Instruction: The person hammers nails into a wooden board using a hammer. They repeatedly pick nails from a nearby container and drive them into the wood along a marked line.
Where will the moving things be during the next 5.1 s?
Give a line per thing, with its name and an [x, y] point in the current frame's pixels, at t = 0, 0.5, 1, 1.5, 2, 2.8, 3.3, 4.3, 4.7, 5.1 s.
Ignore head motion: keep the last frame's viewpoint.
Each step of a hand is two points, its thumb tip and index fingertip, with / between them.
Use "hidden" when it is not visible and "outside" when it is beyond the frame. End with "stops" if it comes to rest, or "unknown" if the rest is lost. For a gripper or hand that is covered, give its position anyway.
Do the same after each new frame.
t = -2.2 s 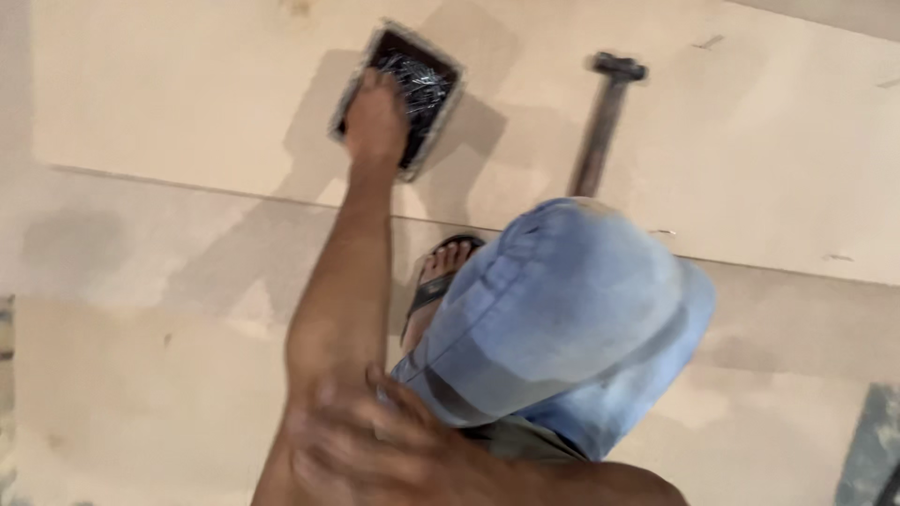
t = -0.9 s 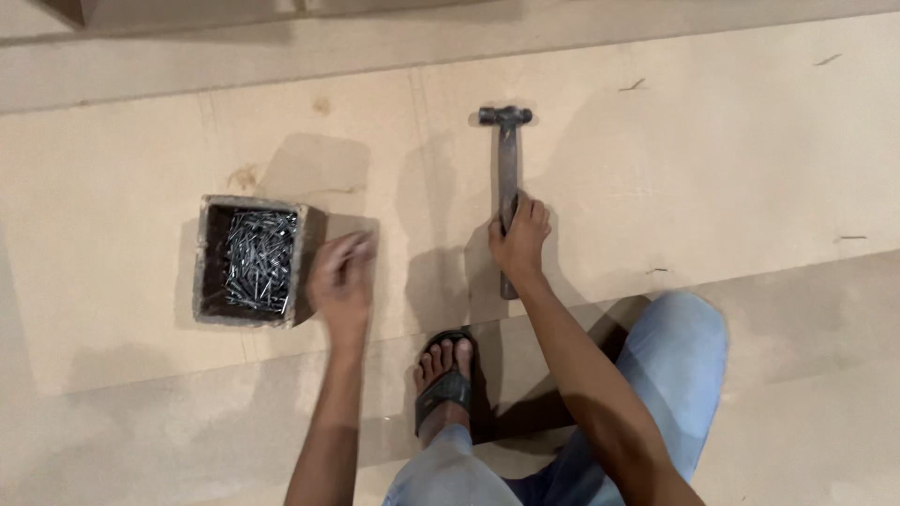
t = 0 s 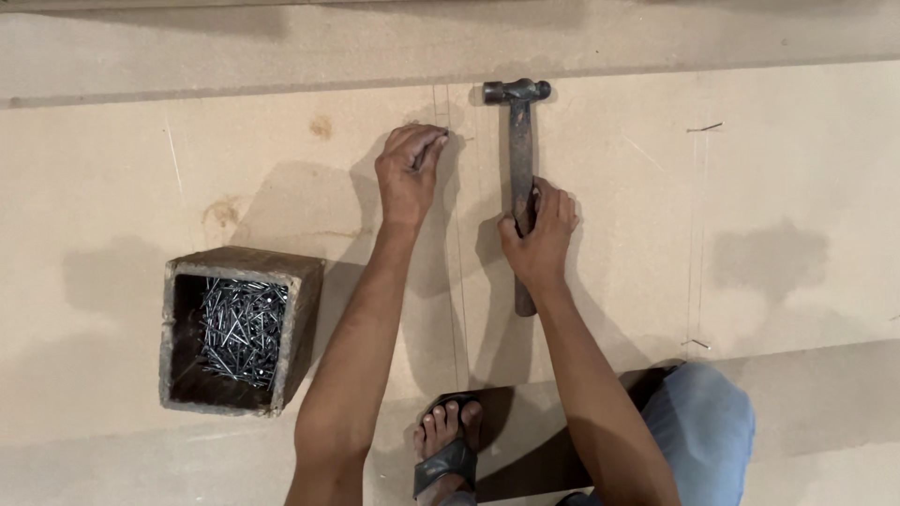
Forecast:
steel nail: [444, 132] [442, 133] [442, 137] [441, 142] [440, 149] [436, 149] [437, 151] stops
left hand: [441, 139]/[438, 130] [440, 145]/[438, 135] [442, 146]/[440, 137] [440, 152]/[438, 143] [437, 157]/[435, 148] stops

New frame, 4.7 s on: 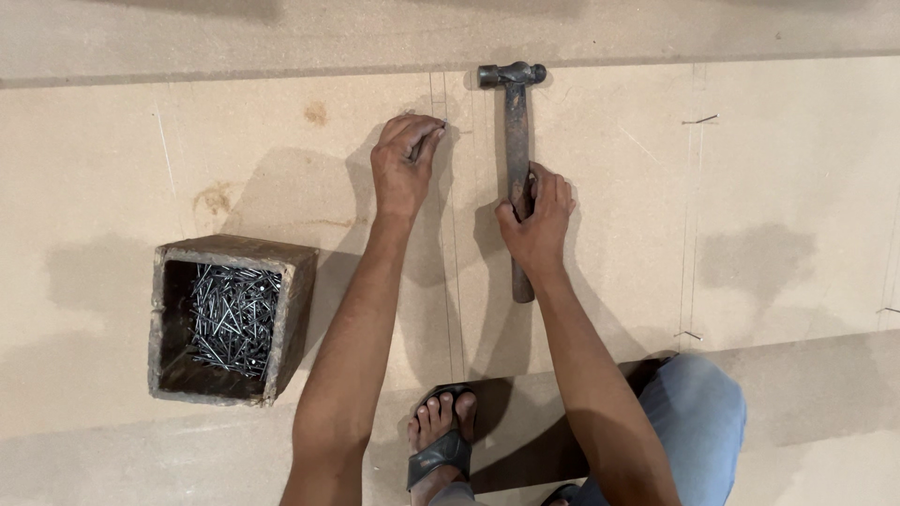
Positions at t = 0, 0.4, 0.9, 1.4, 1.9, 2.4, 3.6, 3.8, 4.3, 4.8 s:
ball-peen hammer: [517, 177] [517, 177] [525, 188] [516, 182] [513, 189] [509, 187] [520, 203] [517, 192] [530, 189] [526, 203]
right hand: [505, 207]/[530, 164] [505, 206]/[529, 165] [521, 207]/[522, 187] [528, 239]/[544, 215] [524, 238]/[541, 216] [518, 231]/[535, 210] [519, 246]/[539, 228] [522, 244]/[538, 222] [532, 240]/[553, 218] [525, 233]/[534, 229]

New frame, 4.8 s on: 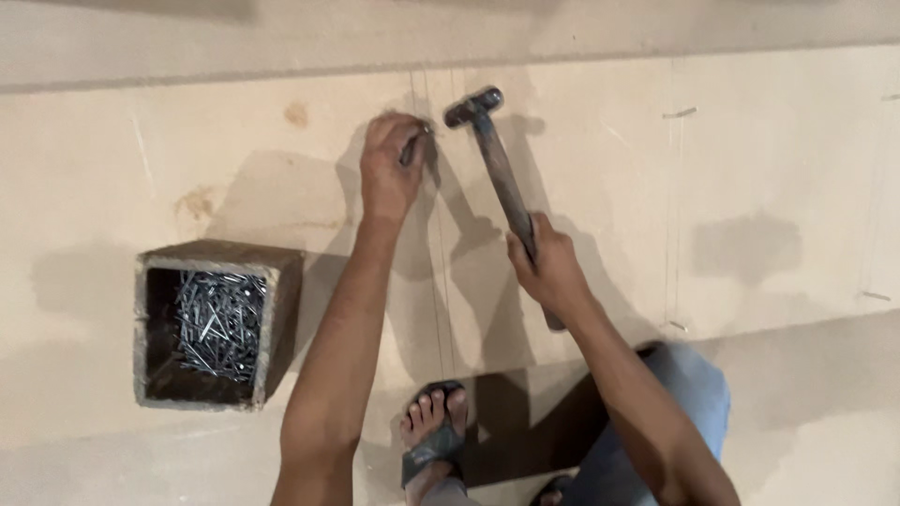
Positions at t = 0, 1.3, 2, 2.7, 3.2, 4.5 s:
ball-peen hammer: [512, 204] [534, 183] [565, 186] [504, 222] stops
steel nail: [426, 129] [451, 117] [451, 117] hidden hidden hidden
steel nail: hidden hidden hidden [365, 258] [381, 263] [425, 252]
left hand: [422, 138]/[422, 125] [223, 294]/[216, 284] [251, 288]/[245, 287] [367, 274]/[369, 259] [374, 272]/[372, 264] [424, 259]/[423, 252]
right hand: [512, 232]/[520, 228] [523, 200]/[525, 211] [552, 191]/[550, 197] [492, 232]/[488, 236] [488, 230]/[488, 238] [482, 232]/[486, 242]

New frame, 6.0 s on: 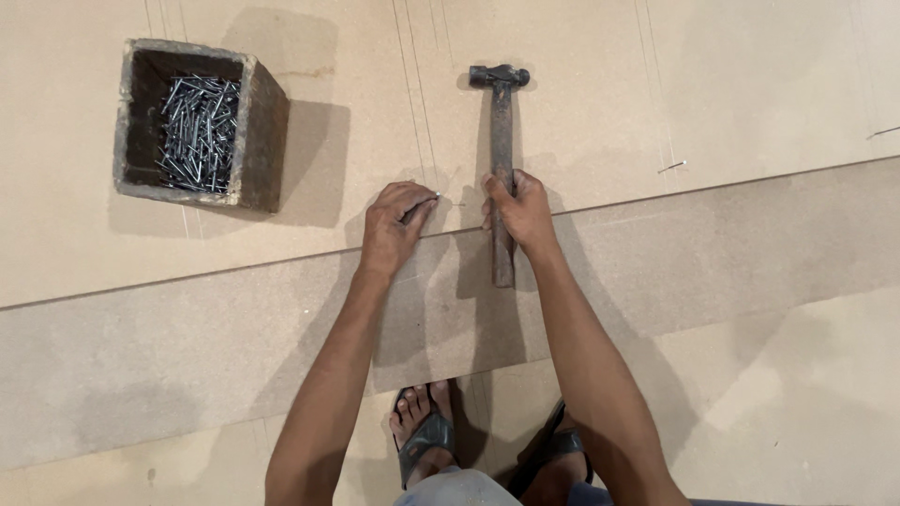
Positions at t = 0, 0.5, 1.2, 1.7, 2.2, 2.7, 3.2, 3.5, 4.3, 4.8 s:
ball-peen hammer: [502, 169] [502, 169] [501, 171] [502, 171] [503, 172] [529, 189] [536, 231] [529, 237] [535, 247] [516, 250]
right hand: [486, 176]/[490, 189] [487, 177]/[488, 190] [486, 179]/[488, 193] [486, 177]/[488, 192] [486, 178]/[488, 194] [522, 218]/[528, 206] [546, 272]/[556, 240] [541, 276]/[552, 241] [539, 285]/[551, 259] [532, 286]/[546, 262]

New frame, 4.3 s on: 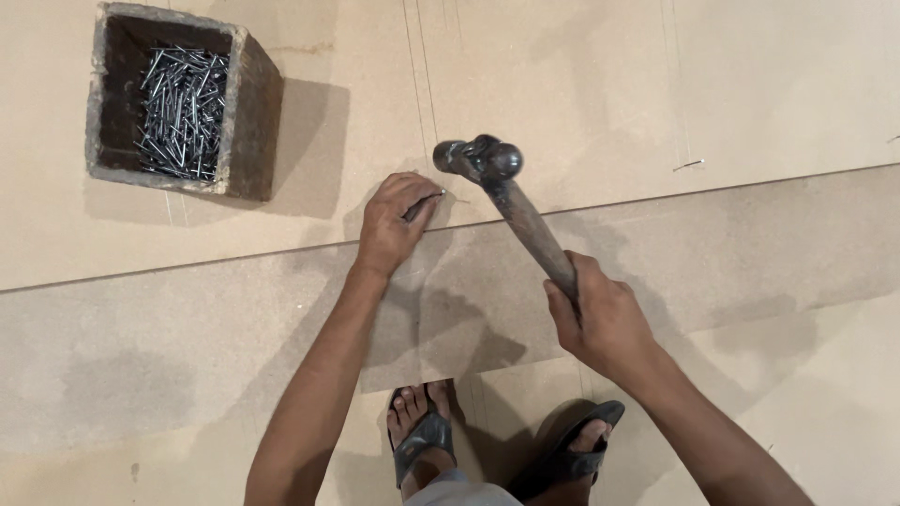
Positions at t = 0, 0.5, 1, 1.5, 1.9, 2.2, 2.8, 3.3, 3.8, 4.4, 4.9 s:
ball-peen hammer: [543, 246] [522, 247] [515, 243] [512, 238] [515, 244] [510, 243] [509, 240] [508, 232] [515, 223] [474, 219] [499, 212]
square wooden box of nails: [180, 103] [180, 103] [180, 103] [180, 103] [180, 103] [180, 103] [180, 103] [180, 103] [180, 103] [257, 142] [257, 217]
steel nail: [440, 194] [436, 193] [432, 195] [432, 197] [435, 198] [436, 194] [435, 195] [432, 190] [429, 187] [493, 199] [550, 211]
left hand: [435, 202]/[433, 189] [435, 201]/[434, 187] [433, 203]/[432, 189] [432, 203]/[432, 191] [432, 204]/[431, 192] [430, 204]/[432, 191] [428, 202]/[430, 186] [423, 197]/[425, 186] [426, 194]/[426, 184] [345, 167]/[299, 129] [337, 239]/[306, 242]
right hand: [545, 287]/[559, 260] [538, 286]/[553, 262] [534, 280]/[549, 257] [529, 278]/[544, 257] [529, 282]/[544, 262] [525, 287]/[542, 264] [522, 278]/[538, 256] [520, 282]/[535, 258] [526, 276]/[539, 256] [456, 234]/[469, 229] [481, 221]/[510, 164]

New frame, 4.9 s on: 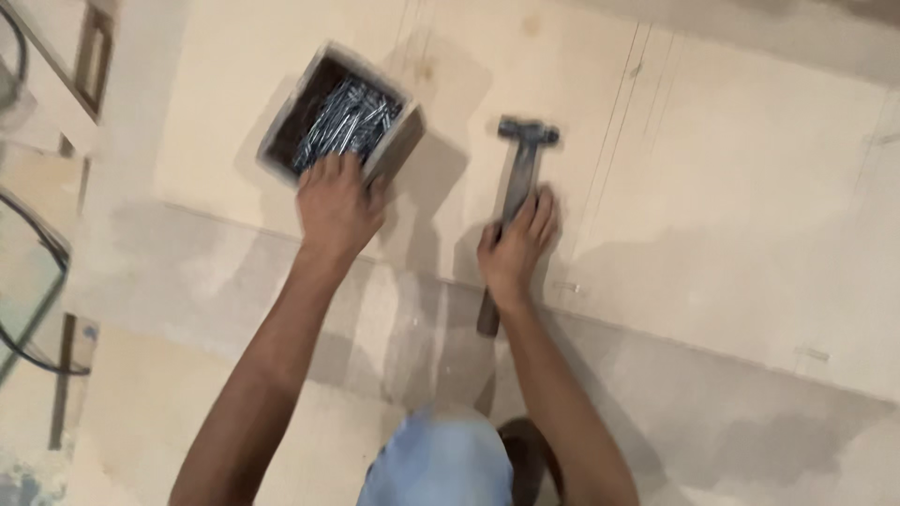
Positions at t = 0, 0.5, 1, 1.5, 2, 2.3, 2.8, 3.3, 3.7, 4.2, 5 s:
ball-peen hammer: [512, 219] [564, 278] [525, 214] [517, 171] [486, 142] [486, 142] [486, 138] [492, 135] [485, 137] stops
square wooden box of nails: [340, 124] [288, 162] [247, 2] outside outside stops
steel nail: hidden hidden hidden hidden hidden hidden outside [414, 38] [435, 22] [445, 19] [444, 19]
left hand: [381, 179]/[357, 170] [327, 225]/[286, 230] [290, 75]/[255, 81] [273, 20]/[267, 29] [303, 26]/[305, 11] [298, 34]/[293, 35] outside [410, 40]/[417, 34] [429, 30]/[432, 21] [442, 24]/[443, 16] [436, 26]/[438, 16]
right hand: [495, 221]/[536, 185] [547, 280]/[595, 253] [514, 227]/[551, 194] [513, 178]/[544, 144] [476, 138]/[513, 114] [474, 139]/[512, 115] [478, 133]/[515, 109] [479, 135]/[517, 109] [474, 137]/[510, 113] [473, 129]/[511, 106] [468, 134]/[510, 102]

